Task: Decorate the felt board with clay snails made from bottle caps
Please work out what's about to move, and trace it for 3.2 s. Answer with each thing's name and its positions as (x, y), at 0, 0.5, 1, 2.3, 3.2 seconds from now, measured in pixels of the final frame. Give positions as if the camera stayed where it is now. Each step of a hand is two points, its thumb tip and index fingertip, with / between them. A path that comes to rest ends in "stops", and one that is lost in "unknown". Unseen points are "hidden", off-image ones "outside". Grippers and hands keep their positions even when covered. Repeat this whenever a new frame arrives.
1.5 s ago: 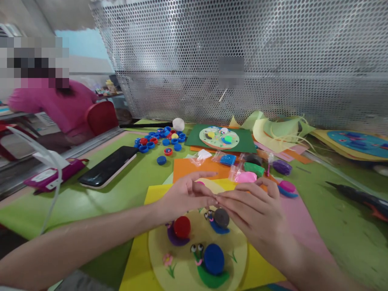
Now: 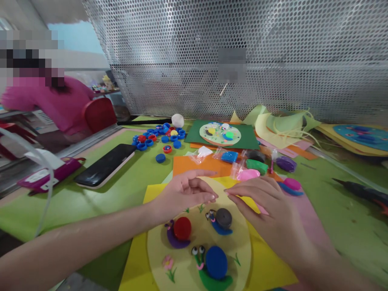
tiny piece of pink clay: hidden (220, 200) (218, 200) (217, 194) (208, 198)
left hand: (216, 198)/(217, 176) (220, 203)/(219, 179) (220, 203)/(217, 179) (215, 195)/(214, 174) (208, 199)/(216, 194)
right hand: (234, 194)/(230, 197) (230, 199)/(226, 202) (233, 202)/(223, 204) (237, 195)/(233, 198) (237, 189)/(232, 191)

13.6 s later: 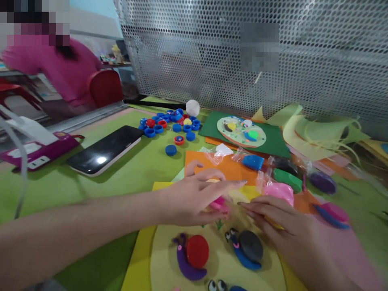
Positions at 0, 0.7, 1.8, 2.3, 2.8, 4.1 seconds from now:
left hand: (228, 216)/(241, 184) (226, 206)/(240, 182) (214, 193)/(233, 180) (225, 188)/(254, 188) (230, 204)/(239, 206) (223, 201)/(236, 201)
right hand: (253, 211)/(243, 209) (244, 214)/(238, 211) (240, 213)/(237, 212) (245, 214)/(242, 201) (286, 196)/(278, 187) (332, 182)/(326, 181)

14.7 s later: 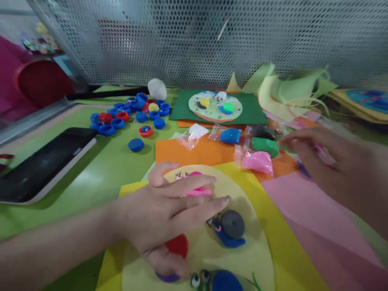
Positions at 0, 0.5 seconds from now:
bag of pink clay: (257, 162) (257, 178)
thin pink sculpting tool: (321, 151) (263, 145)
right hand: (293, 148)/(282, 143) (258, 179)/(246, 162)

